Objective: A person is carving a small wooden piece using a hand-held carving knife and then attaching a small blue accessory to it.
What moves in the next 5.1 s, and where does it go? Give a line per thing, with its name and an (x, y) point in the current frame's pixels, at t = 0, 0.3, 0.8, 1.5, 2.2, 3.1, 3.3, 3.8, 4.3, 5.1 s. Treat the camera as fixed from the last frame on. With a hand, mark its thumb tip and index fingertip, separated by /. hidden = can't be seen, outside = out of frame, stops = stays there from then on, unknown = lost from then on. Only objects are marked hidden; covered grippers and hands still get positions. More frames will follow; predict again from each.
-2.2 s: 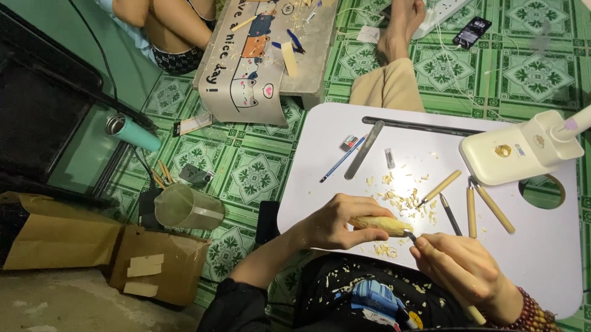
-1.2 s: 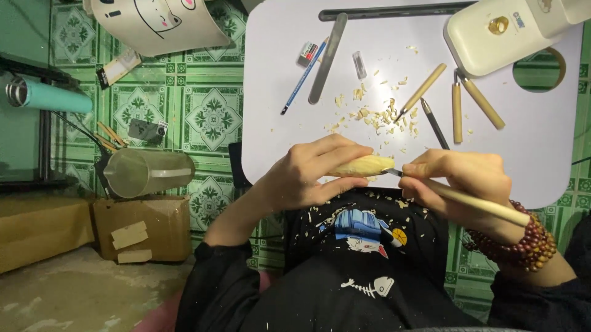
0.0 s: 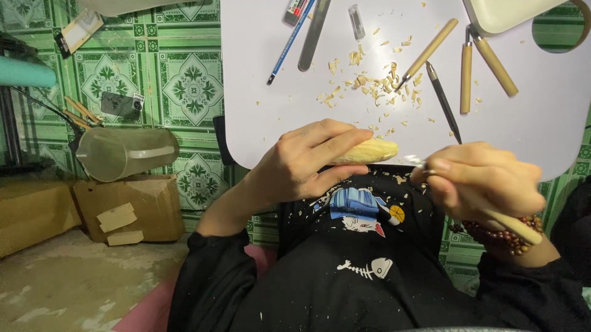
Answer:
small pale wooden piece: (366, 152) (369, 152) (369, 151) (358, 144) (345, 130) (344, 134) stops
wooden-handled carving knife: (476, 203) (442, 189) (419, 186) (481, 177) (406, 145) (401, 156) (393, 169) (380, 177) (405, 161) (391, 149)
left hand: (362, 171)/(368, 135) (364, 170)/(370, 136) (367, 162)/(373, 133) (359, 155)/(361, 128) (350, 139)/(349, 117) (347, 143)/(348, 121) stops
right hand: (428, 170)/(438, 171) (398, 168)/(404, 153) (391, 196)/(391, 150) (428, 154)/(436, 140) (380, 133)/(379, 130) (372, 151)/(379, 146) (368, 155)/(375, 152) (369, 157)/(369, 153) (375, 156)/(381, 145) (398, 153)/(390, 143)

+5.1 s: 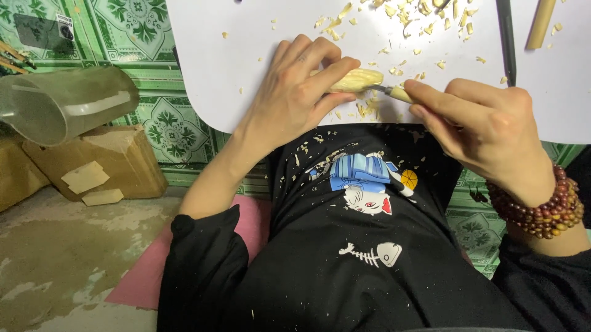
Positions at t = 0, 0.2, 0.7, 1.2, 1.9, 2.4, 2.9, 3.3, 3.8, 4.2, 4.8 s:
wooden-handled carving knife: (411, 97) (410, 97) (411, 95) (413, 91) (401, 88) (396, 89) (396, 89) (392, 89) (385, 99) (391, 104) (388, 108)
right hand: (419, 103)/(411, 89) (420, 99)/(410, 87) (424, 94)/(416, 80) (418, 96)/(412, 86) (408, 87)/(393, 62) (401, 88)/(394, 62) (404, 87)/(396, 65) (406, 98)/(393, 69) (388, 91)/(390, 64) (394, 108)/(396, 81) (397, 127)/(399, 80)

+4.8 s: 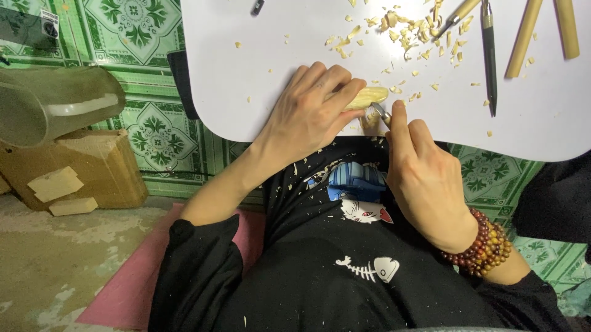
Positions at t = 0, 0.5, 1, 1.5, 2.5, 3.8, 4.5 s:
wooden-handled carving knife: (390, 124) (392, 115) (389, 111) (389, 112) (398, 113) stops
right hand: (397, 141)/(401, 99) (402, 129)/(394, 95) (401, 120)/(393, 91) (392, 116)/(389, 91) (405, 113)/(402, 90) (401, 112)/(398, 98) (410, 109)/(404, 94)

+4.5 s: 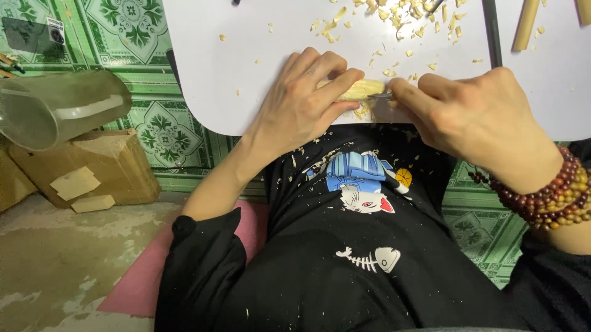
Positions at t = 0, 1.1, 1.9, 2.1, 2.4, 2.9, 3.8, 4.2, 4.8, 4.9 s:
wooden-handled carving knife: (393, 95) (391, 92) (391, 94) (390, 94) (386, 102) (391, 111) (422, 105) (403, 104) (406, 97) (404, 97)
right hand: (408, 91)/(400, 76) (397, 89)/(387, 68) (395, 93)/(393, 77) (398, 93)/(395, 73) (399, 101)/(404, 72) (393, 109)/(393, 89) (402, 105)/(404, 87) (407, 100)/(406, 81) (418, 95)/(415, 75) (413, 98)/(414, 75)

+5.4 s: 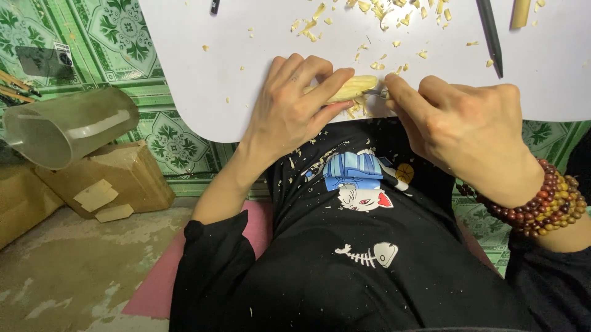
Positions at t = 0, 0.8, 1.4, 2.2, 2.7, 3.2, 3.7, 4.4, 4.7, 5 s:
small pale wooden piece: (347, 89) (347, 89) (356, 126) (361, 145) (363, 149) (363, 150) (365, 152) (366, 151) (367, 145) (370, 141)
wooden-handled carving knife: (388, 93) (425, 85) (409, 149) (396, 170) (393, 173) (396, 162) (395, 176) (396, 175) (395, 170) (395, 167)
left hand: (350, 98)/(351, 70) (350, 100)/(350, 71) (375, 143)/(376, 109) (394, 166)/(380, 134) (388, 171)/(386, 136) (388, 172)/(378, 141) (392, 179)/(390, 132) (392, 180)/(379, 136) (393, 174)/(380, 133) (396, 168)/(380, 134)
right hand: (401, 90)/(396, 72) (433, 72)/(423, 61) (402, 152)/(404, 132) (389, 162)/(388, 143) (391, 171)/(383, 143) (385, 159)/(383, 133) (391, 172)/(384, 146) (395, 173)/(383, 146) (389, 165)/(381, 139) (389, 159)/(381, 138)

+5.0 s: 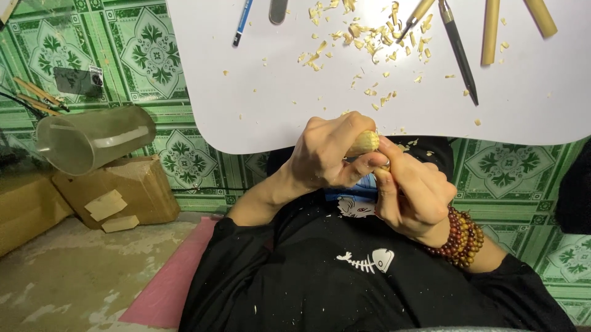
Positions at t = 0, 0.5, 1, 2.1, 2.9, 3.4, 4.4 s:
small pale wooden piece: (362, 144) (355, 145) (361, 155) (356, 161) (356, 152) (353, 151) (359, 170)
left hand: (383, 165)/(372, 139) (379, 164)/(360, 139) (375, 184)/(373, 153) (381, 175)/(371, 148) (382, 165)/(361, 144) (381, 167)/(362, 148) (357, 178)/(370, 163)
right hand: (380, 161)/(373, 143) (376, 164)/(370, 150) (380, 172)/(372, 167) (384, 168)/(389, 152) (382, 158)/(386, 144) (379, 167)/(374, 151) (421, 152)/(394, 145)

